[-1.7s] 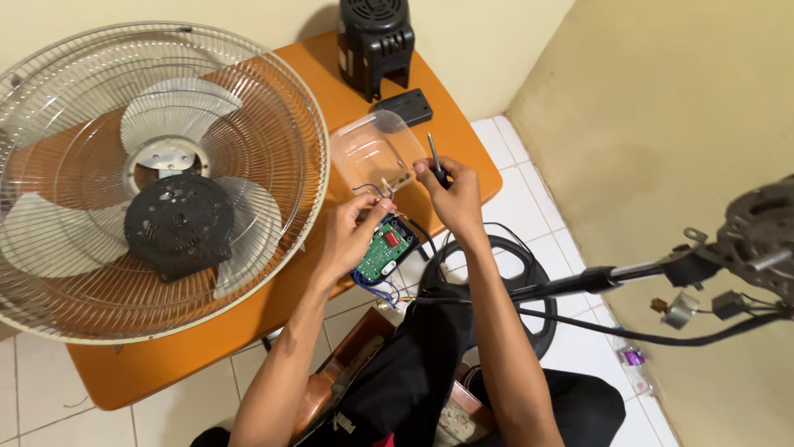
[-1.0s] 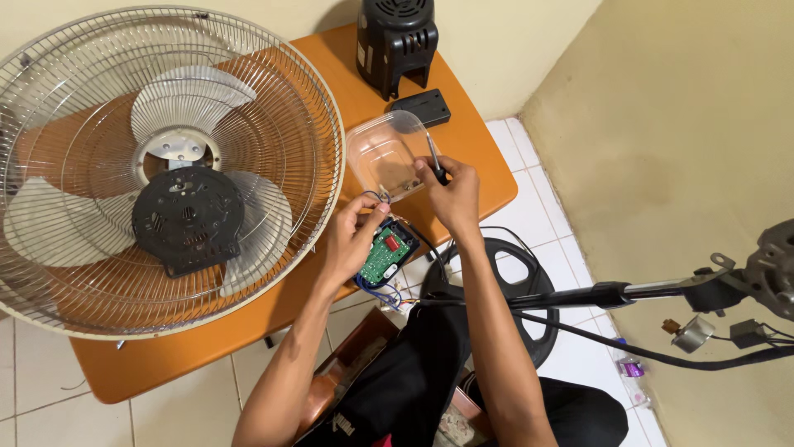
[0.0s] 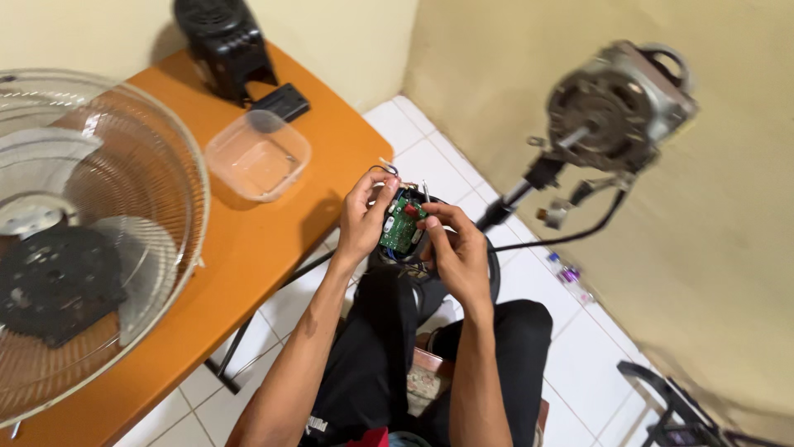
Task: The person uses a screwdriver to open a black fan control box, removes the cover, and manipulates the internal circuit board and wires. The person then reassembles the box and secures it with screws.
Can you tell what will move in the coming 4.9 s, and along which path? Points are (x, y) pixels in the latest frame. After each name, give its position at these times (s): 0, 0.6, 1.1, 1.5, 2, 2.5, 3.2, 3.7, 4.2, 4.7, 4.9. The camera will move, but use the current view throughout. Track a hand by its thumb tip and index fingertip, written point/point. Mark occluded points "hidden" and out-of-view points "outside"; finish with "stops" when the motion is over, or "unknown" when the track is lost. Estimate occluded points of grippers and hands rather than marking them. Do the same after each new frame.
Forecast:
black control box with green circuit board: (406, 225) (474, 231) (492, 253) (495, 242) (522, 243) (514, 249) (519, 259) (527, 259) (532, 259) (535, 259) (538, 257)
black-handled screwdriver: (429, 209) (493, 232) (500, 219) (491, 226) (495, 221) (474, 237) (476, 244) (480, 241) (488, 240) (488, 246) (493, 248)
left hand: (393, 183)/(397, 183) (468, 197)/(471, 190) (501, 224)/(500, 227) (495, 204)/(502, 215) (489, 219)/(484, 232) (473, 248)/(482, 235) (481, 253)/(489, 243) (474, 245)/(496, 240) (489, 241)/(495, 231) (507, 258)/(486, 242) (496, 255)/(495, 239)
right hand: (427, 220)/(423, 207) (490, 229)/(508, 215) (490, 236)/(519, 226) (515, 230)/(504, 237) (555, 235)/(525, 219) (541, 238)/(526, 212) (547, 248)/(532, 219) (553, 248)/(536, 220) (553, 246)/(541, 219) (561, 250)/(542, 224) (564, 249)/(545, 224)

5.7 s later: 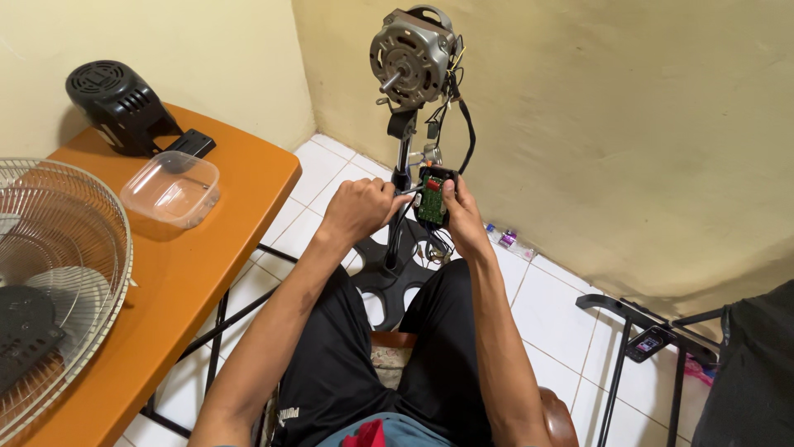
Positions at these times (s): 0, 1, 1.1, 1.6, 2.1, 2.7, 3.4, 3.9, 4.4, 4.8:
left hand: (407, 202)/(381, 198) (403, 193)/(387, 193) (397, 191)/(394, 187) (403, 189)/(394, 190) (404, 189)/(400, 177) (395, 183)/(401, 176) (402, 179)/(401, 181) (393, 180)/(399, 176) (402, 179)/(411, 171) (405, 180)/(406, 175)

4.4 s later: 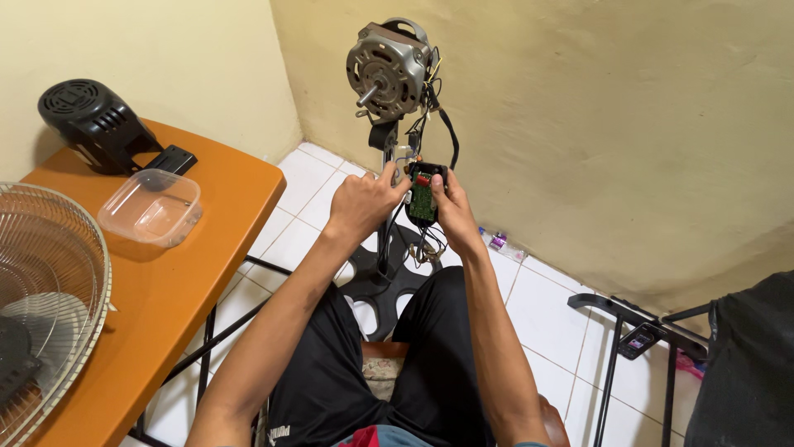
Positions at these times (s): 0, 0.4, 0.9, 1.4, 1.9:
left hand: (387, 186)/(396, 178) (391, 187)/(392, 182) (406, 188)/(399, 179) stops

